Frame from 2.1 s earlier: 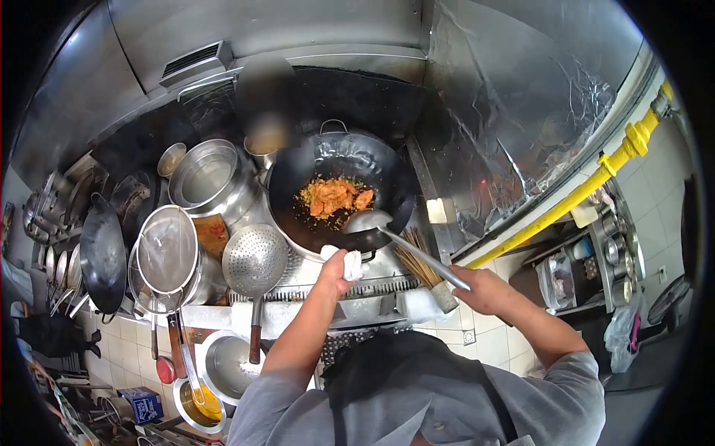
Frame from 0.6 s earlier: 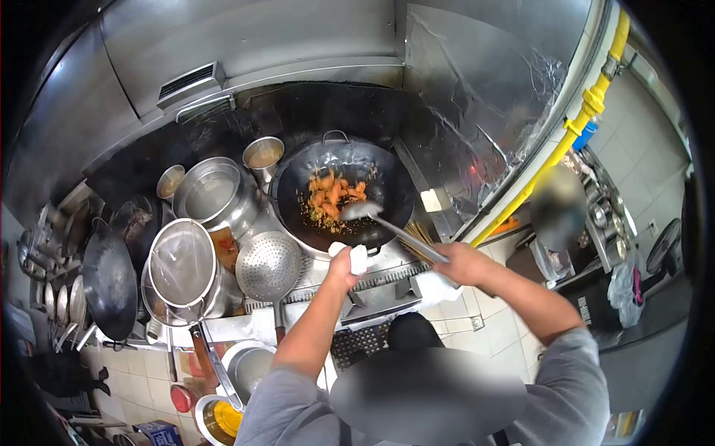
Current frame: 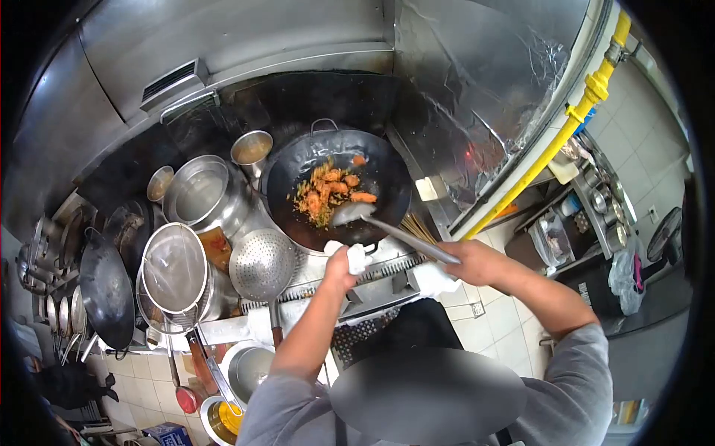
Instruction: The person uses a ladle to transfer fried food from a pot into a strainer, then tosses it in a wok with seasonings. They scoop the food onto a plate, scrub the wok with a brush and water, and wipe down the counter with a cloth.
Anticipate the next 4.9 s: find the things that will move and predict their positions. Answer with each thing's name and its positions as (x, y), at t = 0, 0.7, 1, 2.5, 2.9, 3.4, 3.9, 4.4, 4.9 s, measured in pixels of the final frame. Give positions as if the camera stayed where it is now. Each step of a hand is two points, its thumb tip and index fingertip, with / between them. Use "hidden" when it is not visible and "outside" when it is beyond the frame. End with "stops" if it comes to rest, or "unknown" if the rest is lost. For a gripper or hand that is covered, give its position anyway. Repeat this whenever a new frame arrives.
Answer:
black wok: (337, 192) (339, 199) (345, 207) (503, 318) (547, 352) (588, 360) (598, 368) (583, 414) (566, 413)
long metal ladle with wooden grip: (397, 232) (406, 229) (387, 206) (568, 336) (581, 386) (589, 405) (592, 389) outside outside
white cloth: (352, 256) (361, 258) (371, 290) (455, 407) (502, 399) (554, 374) (577, 368) (561, 398) (537, 403)
fried chicken pieces: (332, 190) (334, 196) (327, 161) (523, 281) (560, 334) (585, 353) (594, 356) (585, 418) outside
left hand: (353, 244)/(360, 243) (356, 243)/(366, 242) (361, 272)/(373, 271) (463, 394)/(466, 396) (510, 390)/(507, 393) (560, 370)/(557, 374) (581, 365)/(579, 369) (567, 397)/(563, 401) (544, 401)/(540, 405)
right hand: (447, 270)/(436, 245) (454, 254)/(444, 237) (424, 237)/(421, 224) (588, 369)/(574, 365) (580, 417)/(575, 405) (574, 431)/(578, 425) (583, 408)/(580, 407) outside outside

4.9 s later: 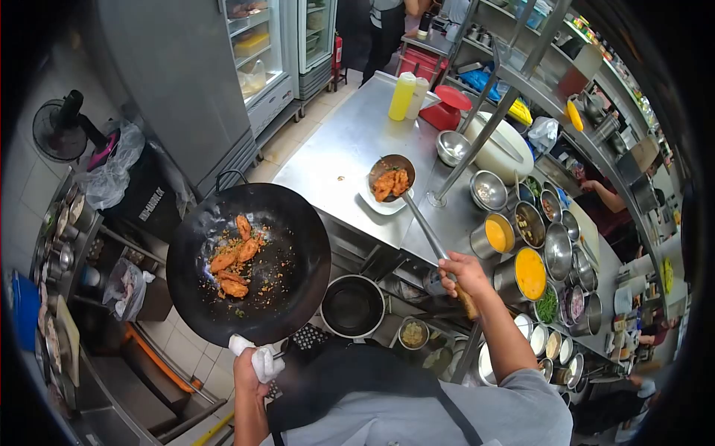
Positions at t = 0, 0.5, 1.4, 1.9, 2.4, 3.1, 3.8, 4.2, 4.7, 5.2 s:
black wok: (248, 264) (221, 293) (218, 304) (219, 317) (230, 315) (249, 282) (235, 303) stops
long metal ladle with wooden grip: (422, 223) (417, 222) (246, 299) (255, 339) (269, 346) (427, 230) (430, 209) (433, 205) (438, 216) (433, 224)
white cloth: (263, 359) (246, 380) (242, 377) (239, 376) (249, 387) (249, 376) (244, 381) stops
fried chicken pieces: (390, 184) (379, 193) (379, 193) (379, 193) (379, 193) (384, 182) (384, 190) stops
left hand: (255, 348)/(262, 343) (237, 368)/(242, 363) (235, 366)/(241, 365) (233, 365)/(239, 365) (240, 376)/(249, 375) (245, 362)/(253, 360) (237, 368)/(243, 366) stops
right hand: (440, 261)/(440, 264) (426, 268)/(430, 253) (287, 337)/(281, 319) (296, 355)/(291, 349) (317, 362)/(313, 362) (443, 273)/(441, 271) (457, 254)/(454, 241) (460, 253)/(463, 227) (460, 265)/(464, 239) (456, 269)/(459, 244)

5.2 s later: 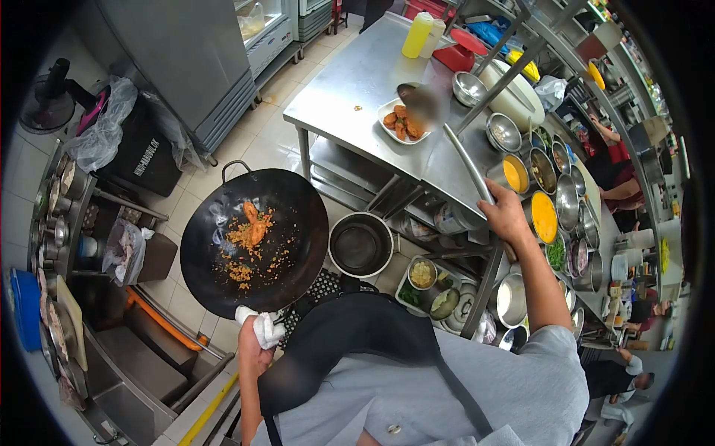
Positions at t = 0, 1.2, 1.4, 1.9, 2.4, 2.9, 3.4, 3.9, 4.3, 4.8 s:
black wok: (255, 244) (252, 251) (257, 247) (266, 229) (265, 244) (263, 252) (260, 252) (233, 203) (229, 154) (283, 75)
long metal ladle with wooden grip: (464, 154) (283, 264) (286, 265) (453, 174) (464, 151) (459, 153) (464, 149) (270, 177) (272, 147) (358, 95)
white cloth: (265, 328) (272, 322) (274, 322) (271, 320) (270, 326) (269, 329) (272, 334) (270, 311) (261, 272) (294, 192)
left hand: (257, 314)/(265, 312) (265, 310)/(272, 309) (264, 310)/(273, 308) (267, 307)/(273, 306) (263, 314)/(269, 313) (260, 315)/(268, 315) (267, 320)/(274, 318) (261, 300)/(261, 293) (254, 261)/(254, 254) (287, 180)/(287, 174)
right hand: (486, 200)/(489, 175) (321, 281)/(312, 275) (329, 282)/(319, 279) (479, 228)/(472, 221) (476, 197)/(474, 192) (465, 196)/(469, 186) (466, 200)/(467, 189) (317, 231)/(313, 198) (327, 207)/(315, 170) (404, 156)/(397, 120)

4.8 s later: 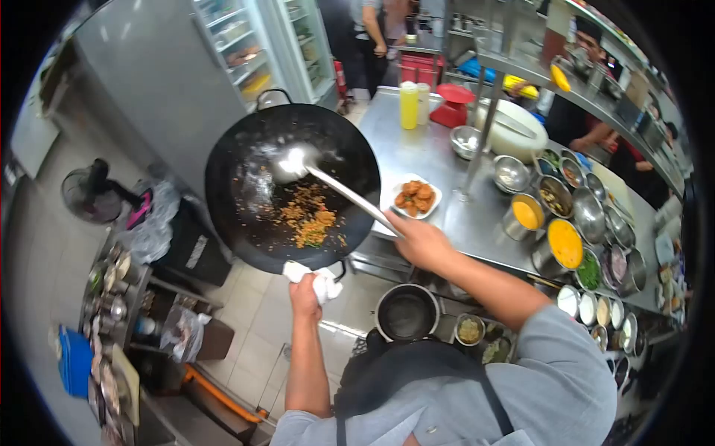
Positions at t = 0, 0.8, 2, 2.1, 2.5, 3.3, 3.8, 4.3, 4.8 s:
black wok: (293, 188) (337, 141) (362, 137) (360, 138) (355, 138) (347, 138) (349, 144) (349, 153) (342, 154)
long metal ladle with wooden grip: (351, 196) (375, 182) (458, 197) (463, 196) (475, 199) (406, 179) (428, 190) (467, 192) (478, 192)
white cloth: (321, 282) (354, 224) (385, 208) (384, 207) (380, 207) (375, 206) (369, 213) (371, 218) (365, 218)
left hand: (313, 273)/(313, 268) (347, 215)/(348, 214) (380, 198)/(382, 198) (378, 198)/(381, 199) (375, 198)/(375, 196) (368, 197)/(371, 197) (363, 203)/(368, 204) (366, 209)/(369, 207) (360, 209)/(361, 206)
right hand: (402, 237)/(387, 209) (423, 232)/(409, 204) (511, 232)/(493, 208) (517, 233)/(498, 208) (528, 238)/(509, 212) (446, 218)/(436, 190) (484, 219)/(465, 199) (522, 223)/(503, 200) (533, 225)/(514, 202)

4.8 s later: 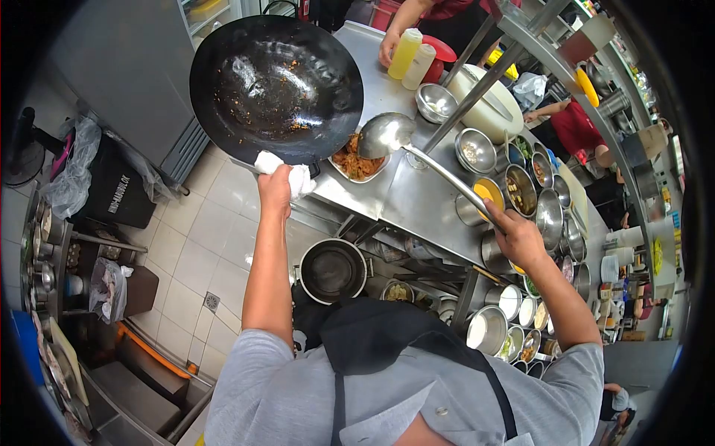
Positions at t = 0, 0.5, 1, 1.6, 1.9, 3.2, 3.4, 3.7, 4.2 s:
black wok: (277, 91) (273, 92) (270, 82) (258, 88) (251, 83) (238, 106) (219, 147) (188, 322) outside
long metal ladle with wooden grip: (445, 174) (387, 133) (348, 129) (319, 86) (347, 149) (414, 149) (338, 172) (233, 282) outside
white cloth: (294, 177) (290, 185) (290, 179) (286, 185) (277, 177) (249, 192) (213, 252) (247, 420) outside
left hand: (288, 166)/(290, 161) (283, 171)/(284, 167) (282, 167)/(286, 166) (277, 172)/(280, 168) (269, 164)/(272, 163) (241, 180)/(247, 178) (203, 235)/(212, 226) (233, 413)/(235, 406) outside
right hand: (501, 230)/(488, 201) (434, 189)/(423, 152) (394, 191)/(382, 154) (368, 141)/(354, 103) (418, 206)/(393, 175) (480, 230)/(468, 187) (415, 257)/(407, 214) (322, 307)/(295, 285) (267, 440)/outside

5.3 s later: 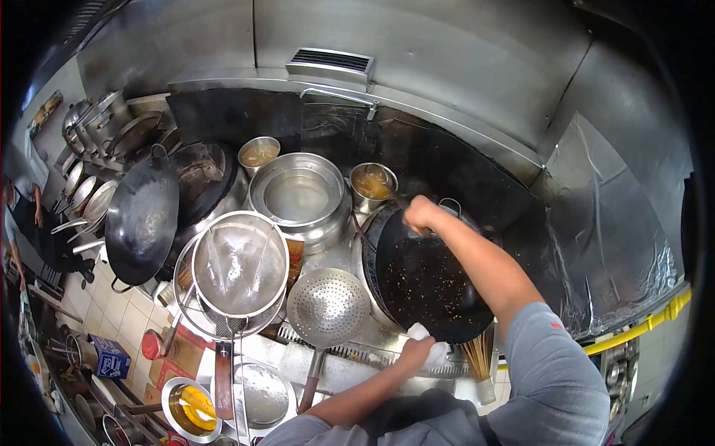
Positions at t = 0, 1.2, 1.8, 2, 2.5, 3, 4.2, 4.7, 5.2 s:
long metal ladle with wooden grip: (407, 206) (495, 298) (364, 208) (322, 220) (434, 257) (478, 331) (439, 312) (393, 329) (374, 315)
white cloth: (431, 349) (415, 404) (356, 441) (349, 432) (386, 384) (459, 380) (416, 351) (345, 379) (342, 385)
bamboo wok brush: (480, 366) (480, 366) (480, 366) (480, 366) (480, 366) (480, 366) (445, 283) (467, 259) (474, 280)
left hand: (428, 339)/(429, 343) (409, 395)/(419, 390) (343, 436)/(358, 421) (336, 428)/(352, 413) (382, 373)/(391, 375) (459, 363)/(474, 363) (420, 340)/(425, 346) (341, 374)/(338, 372) (356, 387)/(341, 377)
right hand: (405, 226)/(405, 228) (527, 307)/(520, 311) (383, 241)/(383, 241) (323, 227)/(327, 232) (476, 287)/(460, 287) (489, 365)/(479, 365) (468, 298)/(468, 289) (477, 282)/(476, 287) (492, 296)/(493, 283)

